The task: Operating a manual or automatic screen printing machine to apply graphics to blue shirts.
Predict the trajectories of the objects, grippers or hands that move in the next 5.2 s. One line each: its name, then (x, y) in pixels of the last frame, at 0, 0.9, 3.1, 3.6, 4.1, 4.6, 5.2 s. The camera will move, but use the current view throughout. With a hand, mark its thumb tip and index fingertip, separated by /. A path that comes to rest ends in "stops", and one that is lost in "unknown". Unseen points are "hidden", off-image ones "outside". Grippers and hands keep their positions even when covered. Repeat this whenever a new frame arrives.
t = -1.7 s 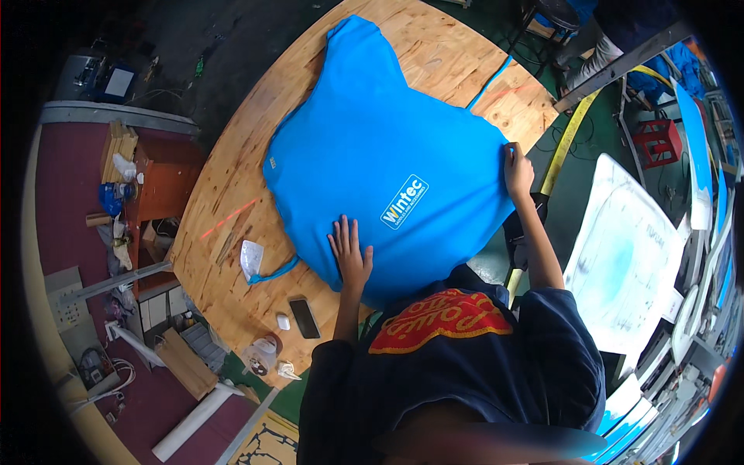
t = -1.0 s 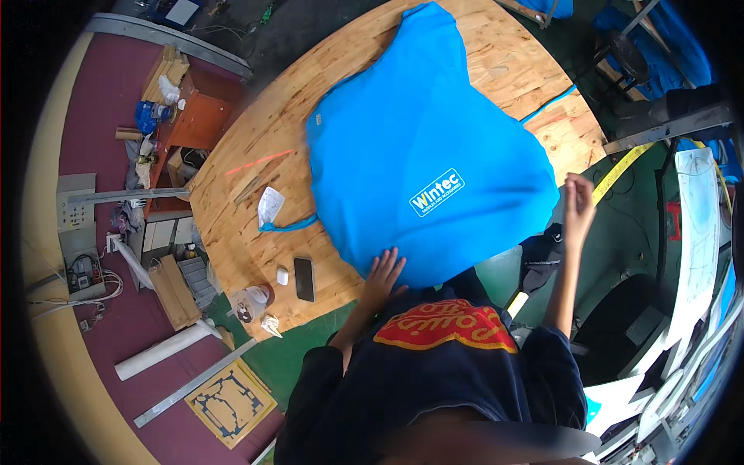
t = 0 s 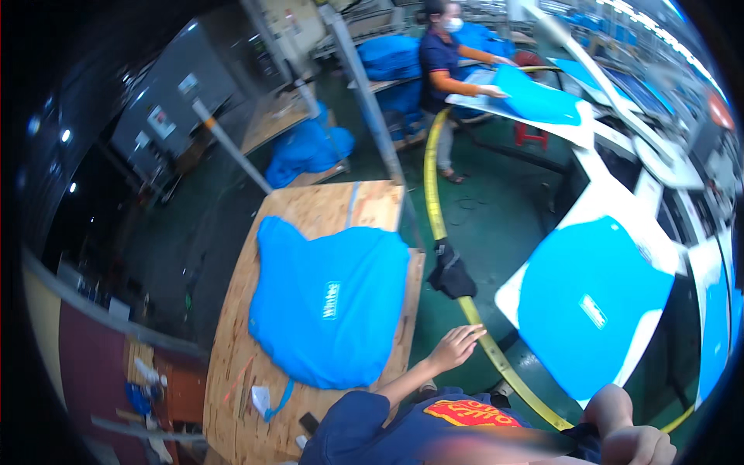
blue Wintec fabric panel: (593, 296) (607, 288) (279, 276) (308, 286) (302, 282) (311, 294) (313, 308)
left hand: (473, 345)/(483, 332) (574, 326)/(581, 306) (208, 329)/(211, 330) (257, 318)/(260, 322) (255, 314)/(257, 318) (262, 321)/(255, 321) (263, 331)/(252, 323)

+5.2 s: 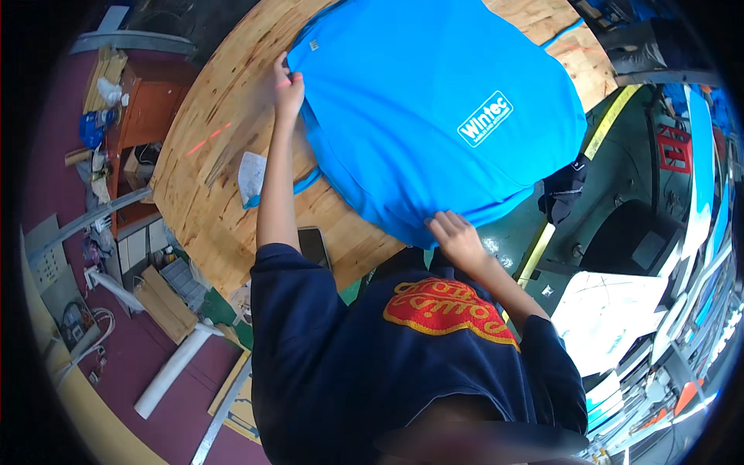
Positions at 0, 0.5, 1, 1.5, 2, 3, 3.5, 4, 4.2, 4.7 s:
blue Wintec fabric panel: (430, 105) (433, 101) (443, 95) (441, 98) (449, 99) (457, 97) stops
blue Wintec fabric panel: hidden hidden hidden (583, 329) (583, 329) (583, 329) (583, 329) (583, 329) (583, 329) (554, 283)
left hand: (301, 72)/(289, 53) (303, 80)/(286, 72) (325, 154)/(318, 150) (309, 168)/(306, 170) (345, 187)/(314, 176) (452, 232)/(451, 226) (440, 213)/(440, 208) (443, 213)/(441, 209) (441, 207)/(437, 203) (432, 208)/(427, 205)
right hand: (439, 236)/(432, 225) (418, 241)/(417, 233) (577, 137)/(580, 135) (572, 131)/(584, 127) (587, 137)/(595, 130) outside unknown

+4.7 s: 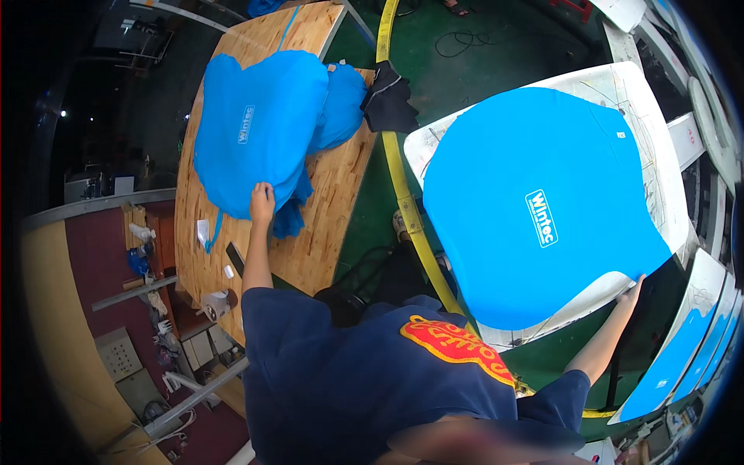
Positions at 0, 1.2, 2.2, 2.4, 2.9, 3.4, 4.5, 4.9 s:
blue Wintec fabric panel: (537, 200) (484, 296) (216, 105) (212, 105) (277, 131) (280, 134) (269, 143) (267, 136)
left hand: (270, 188)/(268, 189) (333, 250)/(347, 213) (105, 226)/(101, 222) (121, 189)/(122, 189) (197, 152)/(198, 154) (204, 150)/(207, 152) (206, 168)/(200, 162) (254, 137)/(251, 125)

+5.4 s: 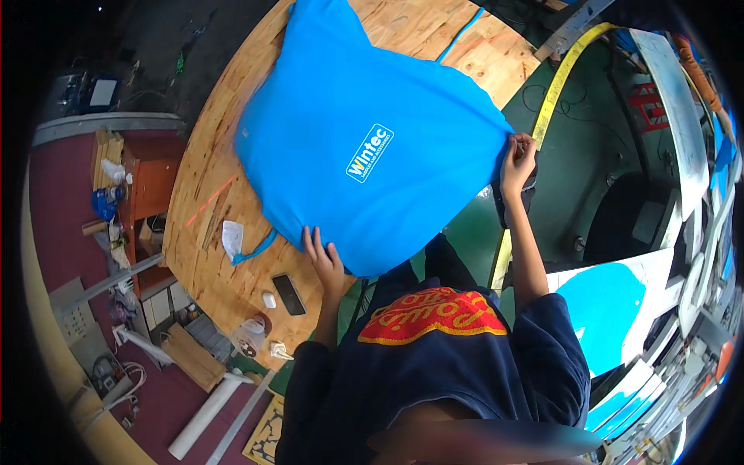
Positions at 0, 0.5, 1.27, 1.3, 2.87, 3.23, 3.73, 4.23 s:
blue Wintec fabric panel: (599, 312) (599, 312) (599, 312) (599, 312) (604, 386) (602, 449) (613, 398) (452, 295)
left hand: (334, 242)/(321, 226) (303, 237)/(299, 239) (386, 276)/(383, 256) (390, 274)/(388, 253) (623, 378)/(640, 372) (603, 399)/(614, 396) (476, 441)/(476, 444) outside/(249, 425)
right hand: (513, 138)/(517, 138) (488, 119)/(488, 106) (444, 229)/(433, 210) (448, 235)/(439, 217) (629, 415)/(636, 397) outside unknown

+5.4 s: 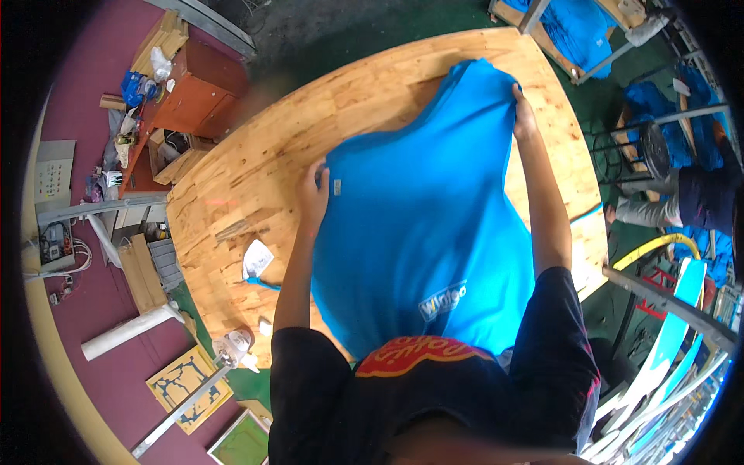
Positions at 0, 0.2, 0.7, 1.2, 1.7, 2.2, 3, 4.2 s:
blue Wintec fabric panel: (418, 227) (424, 252) (415, 263) (425, 264) (428, 264) (434, 272) stops
left hand: (331, 171)/(328, 165) (354, 229)/(354, 214) (400, 365)/(402, 353) (392, 363)/(397, 359) (385, 370)/(389, 363) (333, 335)/(325, 322) (341, 296)/(330, 276) (482, 445)/(495, 446)
right hand: (515, 82)/(499, 81) (547, 144)/(547, 131) (533, 303)/(540, 301) (550, 300)/(553, 301) (549, 305)/(552, 304) (436, 351)/(442, 339) (453, 446)/(465, 445) outside

